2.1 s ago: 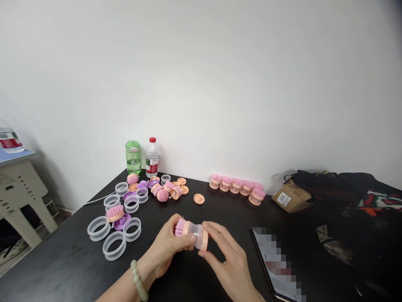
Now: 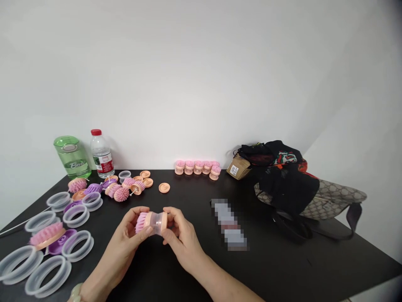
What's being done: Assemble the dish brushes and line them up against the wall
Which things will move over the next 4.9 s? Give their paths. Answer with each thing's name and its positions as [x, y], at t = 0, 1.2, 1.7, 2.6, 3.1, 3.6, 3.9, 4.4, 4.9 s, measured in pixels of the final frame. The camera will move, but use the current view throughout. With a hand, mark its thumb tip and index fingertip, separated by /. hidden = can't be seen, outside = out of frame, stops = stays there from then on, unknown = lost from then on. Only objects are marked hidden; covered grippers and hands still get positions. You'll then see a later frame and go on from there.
pink brush head with clear body: [150, 222] [146, 231] [151, 229] [184, 192] [197, 180] [208, 171] stops
peach oval cap: [164, 223] [160, 228] [168, 229] [182, 200] [196, 187] [207, 177] stops
pink bristle brush head: [138, 187] [138, 187] [138, 187] [138, 187] [138, 187] [138, 187] [138, 187] [141, 198] [136, 209]
left hand: [154, 223]/[150, 211] [150, 216]/[154, 232] [157, 235]/[152, 221] [155, 239]/[159, 215] [156, 244]/[161, 219] [158, 254]/[165, 228] [157, 253]/[163, 237] [143, 224]/[141, 215] [135, 217]/[133, 213]
right hand: [160, 231]/[162, 211] [163, 237]/[150, 233] [160, 226]/[163, 228] [182, 199]/[185, 198] unknown

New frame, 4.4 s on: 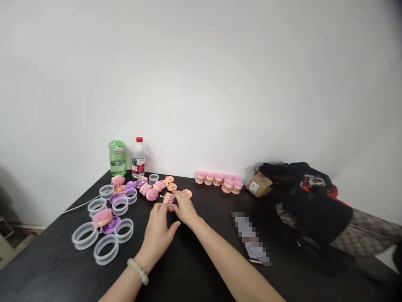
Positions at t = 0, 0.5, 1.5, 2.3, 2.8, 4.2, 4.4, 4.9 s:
pink bristle brush head: [169, 199] [166, 208] [190, 216] [195, 232] [198, 234] [201, 235] stops
clear plastic brush body: [124, 230] [124, 230] [172, 224] [188, 230] [188, 231] [189, 231] [191, 228] [193, 230]
left hand: [176, 221]/[175, 213] [168, 214]/[166, 210] [178, 218]/[170, 217] [196, 223]/[192, 229] [196, 222]/[194, 229] [187, 214]/[195, 227] [196, 228]/[194, 223] [193, 222]/[195, 225]
right hand: [174, 204]/[170, 201] [173, 215]/[168, 201] [189, 224]/[188, 210] [195, 238]/[193, 219] [199, 244]/[196, 220] [197, 242]/[201, 225] [197, 242]/[200, 224] [200, 238]/[203, 224]

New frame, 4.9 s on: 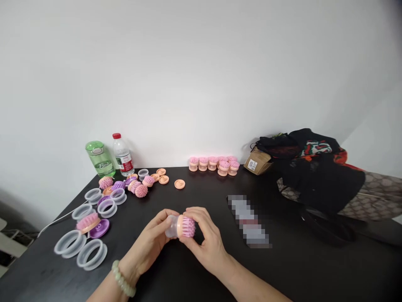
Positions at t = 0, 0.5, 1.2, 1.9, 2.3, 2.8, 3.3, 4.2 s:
pink bristle brush head: [186, 226] [185, 226] [174, 216] [145, 213] [153, 219] [158, 220] [160, 222] [159, 223]
clear plastic brush body: [172, 226] [171, 225] [169, 227] [157, 213] [165, 219] [171, 221] [170, 223] [172, 225]
peach oval cap: [180, 184] [180, 184] [180, 184] [175, 189] [181, 215] [182, 218] [180, 221] [181, 223]
left hand: [173, 217]/[179, 218] [175, 220]/[174, 219] [177, 226]/[174, 212] [161, 212]/[156, 205] [168, 218]/[162, 210] [171, 221]/[168, 214] [169, 215]/[172, 218] [175, 231]/[170, 220]
right hand: [182, 233]/[184, 218] [182, 232]/[183, 218] [185, 213]/[185, 200] [177, 192]/[174, 185] [184, 222]/[178, 203] [182, 226]/[178, 209] [176, 233]/[179, 211] [180, 229]/[181, 214]

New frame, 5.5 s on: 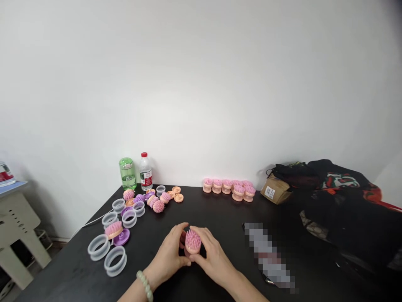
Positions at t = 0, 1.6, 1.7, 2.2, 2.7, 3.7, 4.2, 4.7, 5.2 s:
pink bristle brush head: [193, 241] [229, 188] stops
clear plastic brush body: [190, 253] hidden hidden [229, 195] stops
clear plastic brush body: [139, 208] [139, 208] [139, 208] [139, 208] [154, 219] [193, 249] [197, 254] [198, 248] [196, 239]
pink bristle brush head: [158, 206] [158, 206] [158, 206] [158, 206] [158, 206] [182, 222] [199, 233] [208, 230] [208, 235]
left hand: [184, 262]/[189, 226] [178, 256]/[189, 237] [178, 257]/[189, 236] [168, 233]/[172, 214] [148, 209]/[144, 203] [164, 212]/[164, 201] [209, 236]/[199, 223] [208, 265]/[202, 244] [214, 255]/[199, 239]
right hand: [196, 254]/[188, 229] [226, 189]/[227, 184] [225, 192]/[224, 185] [199, 254]/[190, 242] [198, 258]/[190, 249] [198, 263]/[190, 232] [200, 241]/[199, 223] [209, 237]/[209, 223] [208, 243]/[208, 225]

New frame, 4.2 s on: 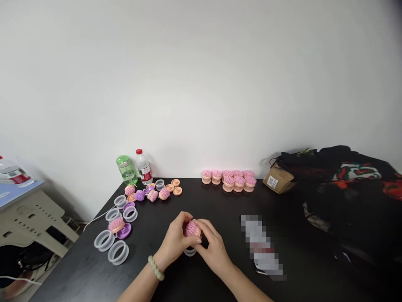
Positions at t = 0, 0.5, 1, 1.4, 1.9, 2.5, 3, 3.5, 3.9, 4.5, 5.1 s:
clear plastic brush body: [190, 249] [192, 243] [187, 239] [184, 239] [184, 235] [187, 230] [191, 225] [188, 229] [188, 229] [195, 233] [195, 227]
pink bristle brush head: [192, 229] [200, 229] [199, 234] [199, 237] [199, 235] [198, 233] [203, 227] [200, 230] [199, 230] [203, 232] [205, 228]
left hand: [201, 234]/[193, 220] [201, 258]/[197, 238] [202, 254]/[192, 236] [199, 254]/[194, 236] [196, 240]/[194, 235] [181, 224]/[183, 214] [184, 224]/[185, 212] [183, 223]/[188, 218] [184, 223]/[189, 219] [185, 238]/[198, 237] [167, 221]/[168, 206]
right hand: [194, 237]/[193, 220] [198, 237]/[202, 222] [198, 242]/[200, 223] [199, 246]/[199, 223] [196, 244]/[197, 224] [192, 242]/[195, 224] [197, 235]/[201, 218] [197, 237]/[200, 220] [197, 236]/[201, 219] [199, 228]/[200, 223] [204, 230]/[206, 218]

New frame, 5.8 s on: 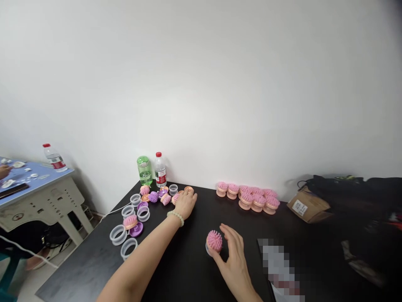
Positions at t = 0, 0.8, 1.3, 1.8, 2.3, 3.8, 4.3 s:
clear plastic brush body: [211, 249] [209, 250] [216, 239] [210, 242] [213, 248] [210, 252] [210, 252]
pink bristle brush head: [214, 241] [212, 241] [225, 233] [222, 241] [220, 246] stops
peach oval cap: [190, 202] [191, 228] [196, 233] [202, 236] [205, 251] [191, 250] [191, 250]
left hand: [197, 202]/[198, 196] [197, 235]/[196, 220] [202, 237]/[197, 227] [204, 239]/[196, 242] [220, 272]/[205, 244] [158, 184]/[156, 181] [159, 189]/[158, 185]
right hand: [214, 244]/[220, 227] [213, 252]/[211, 227] [220, 239]/[224, 228] [214, 248]/[224, 233] [212, 253]/[214, 230] unknown

